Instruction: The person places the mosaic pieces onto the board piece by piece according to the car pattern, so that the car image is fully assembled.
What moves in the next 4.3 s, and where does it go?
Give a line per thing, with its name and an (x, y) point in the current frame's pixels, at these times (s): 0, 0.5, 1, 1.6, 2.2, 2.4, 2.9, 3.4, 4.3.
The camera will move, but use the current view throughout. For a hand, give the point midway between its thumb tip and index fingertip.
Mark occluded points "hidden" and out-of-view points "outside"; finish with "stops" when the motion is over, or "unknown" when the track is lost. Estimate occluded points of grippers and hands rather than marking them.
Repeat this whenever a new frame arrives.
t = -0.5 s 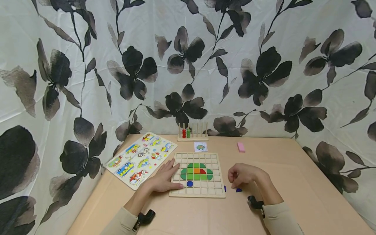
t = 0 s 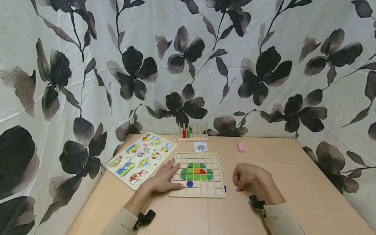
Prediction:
blue semicircle mosaic piece: (239, 190) (237, 186) (232, 182) (223, 172) (208, 177) (205, 180) (202, 183) stops
right hand: (237, 189) (238, 189) (232, 184) (223, 174) (207, 179) (205, 181) (203, 186) (203, 187) (223, 186)

